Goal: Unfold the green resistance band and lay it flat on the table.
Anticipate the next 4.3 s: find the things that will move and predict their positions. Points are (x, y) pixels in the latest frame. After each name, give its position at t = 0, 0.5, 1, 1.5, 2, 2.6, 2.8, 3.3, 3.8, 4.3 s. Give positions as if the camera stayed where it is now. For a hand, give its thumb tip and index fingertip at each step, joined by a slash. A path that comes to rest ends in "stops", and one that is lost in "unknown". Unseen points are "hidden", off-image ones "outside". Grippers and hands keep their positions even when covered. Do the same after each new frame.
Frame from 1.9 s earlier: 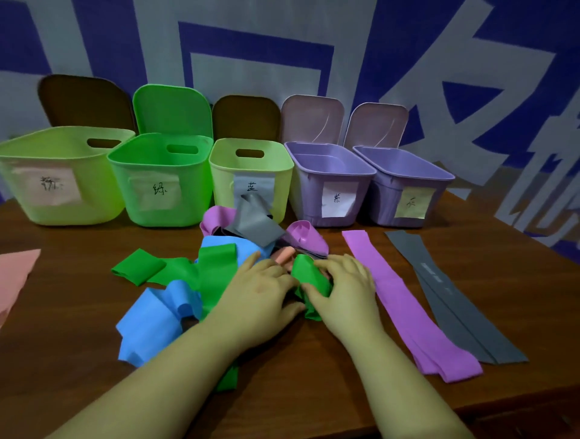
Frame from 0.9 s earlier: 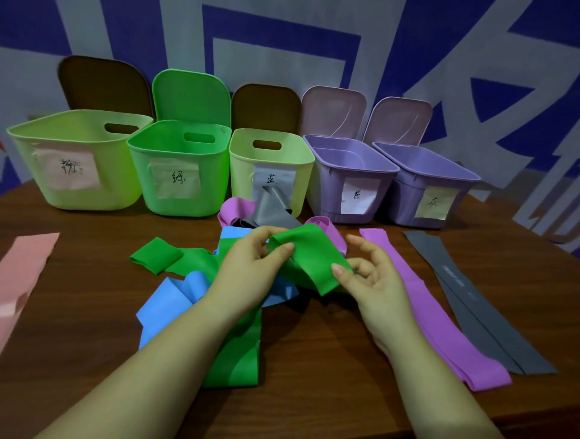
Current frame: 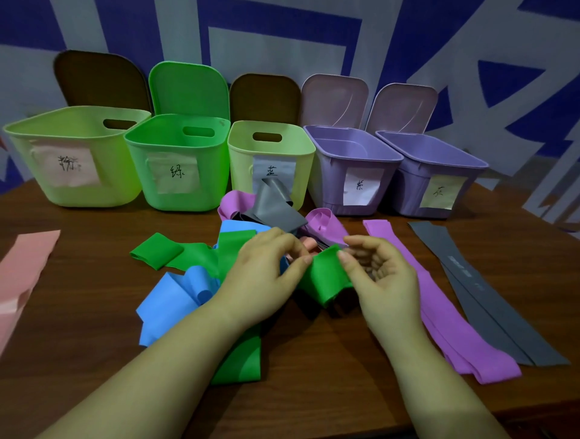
green resistance band: (324, 274) (317, 287) (335, 284) hidden hidden outside outside outside (78, 327) (81, 326)
green resistance band: (188, 255) (188, 255) (188, 255) (188, 255) (188, 255) (188, 255) (188, 255) (188, 255) (161, 249) (186, 249)
left hand: (314, 258)/(310, 261) (319, 254)/(324, 260) (332, 230)/(327, 243) (390, 24)/(406, 35) outside outside outside (79, 186)/(88, 192) (137, 204)/(129, 199) (138, 242)/(141, 232)
right hand: (337, 255)/(342, 240) (325, 262)/(336, 241) (330, 251)/(327, 248) (345, 174)/(334, 160) (192, 219)/(169, 198) (12, 423)/outside outside (78, 353)/(80, 279) (151, 257)/(165, 234) (169, 248)/(187, 242)

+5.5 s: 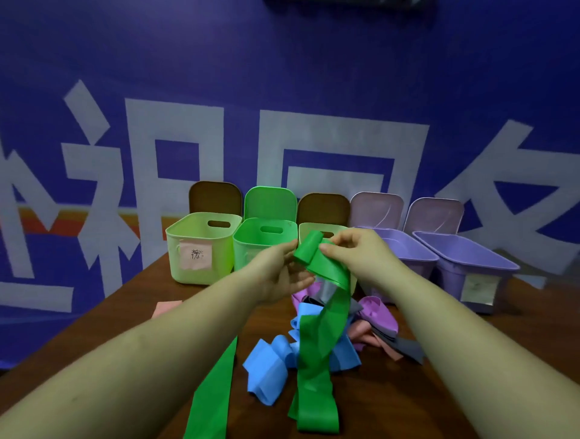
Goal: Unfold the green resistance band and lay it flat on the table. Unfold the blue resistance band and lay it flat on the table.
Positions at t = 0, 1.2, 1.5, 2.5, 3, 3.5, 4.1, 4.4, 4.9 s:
green resistance band: (333, 285) (342, 285) (318, 298) (188, 364) (187, 351) (205, 365) (204, 375) (226, 370) (226, 370)
green resistance band: (314, 385) (314, 385) (314, 385) (314, 385) (314, 385) (314, 385) (314, 385) (314, 385) (313, 403)
blue resistance band: (269, 366) (269, 366) (269, 366) (269, 366) (269, 366) (269, 366) (269, 366) (269, 366) (275, 343)
left hand: (301, 240)/(314, 255) (289, 253)/(294, 259) (255, 242)/(259, 248) (188, 240)/(189, 238) (214, 243)/(206, 246) (238, 291)/(231, 275) (234, 351)/(236, 315) (262, 336)/(254, 315) (271, 314)/(269, 318)
right hand: (317, 246)/(325, 250) (349, 291)/(352, 298) (357, 341)/(356, 344) (241, 398)/(252, 391) (199, 430)/(211, 400) (200, 417)/(215, 336) outside/(192, 391) (256, 362)/(258, 329) (286, 380)/(297, 361)

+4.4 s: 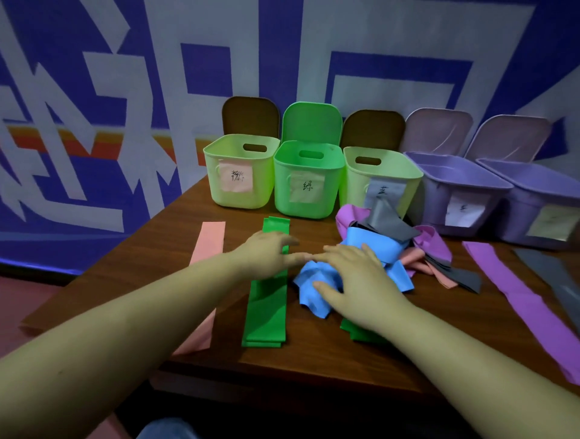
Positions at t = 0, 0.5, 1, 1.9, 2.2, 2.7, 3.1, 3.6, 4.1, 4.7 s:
green resistance band: (361, 332) (365, 318) (442, 293) (427, 312) stops
blue resistance band: (314, 286) (326, 262) (359, 256) (358, 290) (361, 282) (354, 271) stops
gray resistance band: (388, 222) (388, 222) (388, 222) (406, 213) (410, 192) (396, 189) (407, 156) (403, 189) (384, 233) (558, 314)
left hand: (312, 256)/(301, 237) (320, 236)/(318, 239) (355, 231)/(354, 233) (410, 214)/(407, 203) (416, 199)/(419, 205) (411, 153)/(426, 154) (424, 56)/(432, 65) (422, 56)/(436, 65) (354, 123)/(341, 113) (526, 232)/(513, 216)
right hand: (309, 278)/(308, 248) (337, 297)/(346, 281) (438, 260)/(444, 243) (413, 196)/(425, 210) (413, 198)/(418, 186) (414, 172)/(424, 166) (416, 154)/(416, 162) (417, 131)/(412, 128) (415, 260)/(415, 223) outside

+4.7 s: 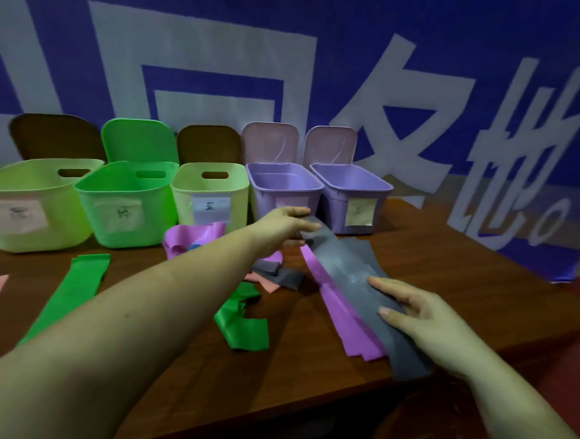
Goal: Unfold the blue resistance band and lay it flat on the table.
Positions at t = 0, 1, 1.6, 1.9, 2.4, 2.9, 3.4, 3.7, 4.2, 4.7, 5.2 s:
gray resistance band: (362, 290) (379, 301) (376, 286) (379, 278) stops
gray resistance band: (281, 274) (281, 274) (281, 274) (281, 274) (236, 254) (243, 249) (230, 257) (218, 241) (221, 231) (212, 225) (206, 231)
left hand: (316, 228)/(312, 215) (385, 273)/(367, 228) (346, 285)/(335, 248) (222, 295)/(220, 259) (226, 245)/(224, 237) (225, 247)/(220, 225) (218, 232)/(219, 235) (191, 213)/(187, 220) (199, 221)/(194, 212) (203, 215)/(199, 214) (187, 211)/(195, 197)
right hand: (375, 312)/(364, 277) (390, 302)/(394, 279) (369, 299)/(378, 266) (252, 296)/(254, 268) (226, 248)/(237, 237) (228, 243)/(233, 231) (215, 235)/(215, 213) (224, 244)/(231, 237) (230, 218)/(237, 215) (195, 251)/(201, 234) (204, 238)/(206, 230)

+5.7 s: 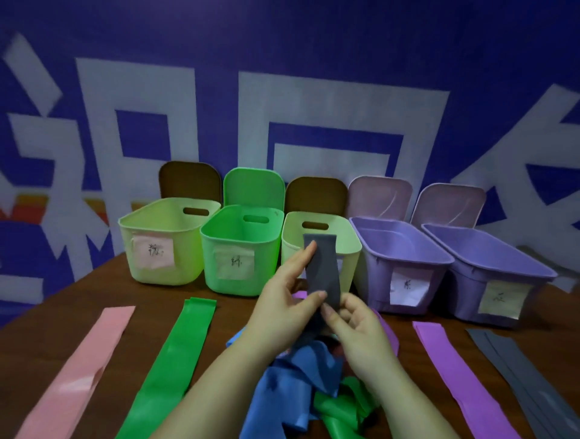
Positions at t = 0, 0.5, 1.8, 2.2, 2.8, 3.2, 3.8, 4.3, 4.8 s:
gray resistance band: (322, 276) (334, 251) (517, 383) (578, 407) (576, 436) outside (571, 416) stops
pink resistance band: (361, 363) (361, 363) (361, 363) (361, 363) (361, 363) (361, 363) (361, 363) (347, 350) (351, 360)
left hand: (323, 292)/(318, 239) (332, 195)/(336, 133) (478, 318)/(451, 260) (551, 347)/(494, 279) (563, 387)/(496, 313) (577, 396)/(535, 335) outside/(457, 391) (335, 358)/(322, 337) (326, 354)/(322, 331)
right hand: (319, 307)/(314, 296) (344, 234)/(342, 221) outside outside outside outside (509, 435)/(499, 409) (344, 349)/(351, 327) (346, 344)/(345, 333)

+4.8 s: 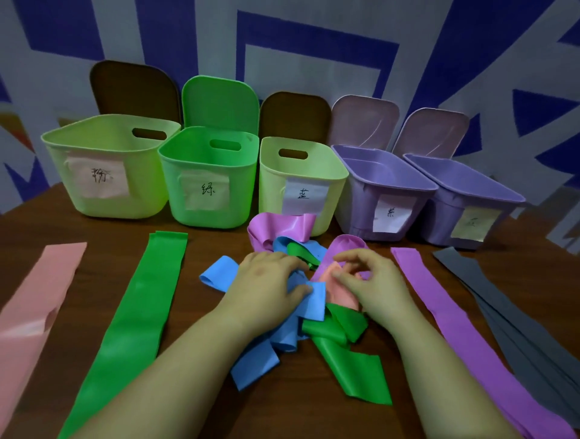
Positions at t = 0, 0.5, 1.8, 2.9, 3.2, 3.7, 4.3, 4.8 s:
pink resistance band: (339, 285) (313, 240) (308, 242) (299, 248) (306, 211) (149, 251) (3, 339) outside
left hand: (316, 281)/(309, 260) (304, 236)/(304, 247) (260, 242)/(247, 214) (207, 191)/(202, 196) (190, 143)/(185, 151) outside outside outside
right hand: (333, 271)/(333, 261) (324, 252)/(339, 222) (340, 254)/(346, 256) (378, 251)/(373, 235) (405, 223)/(402, 217) (298, 203)/(294, 206) (147, 214)/(161, 216) (43, 199)/(78, 176)

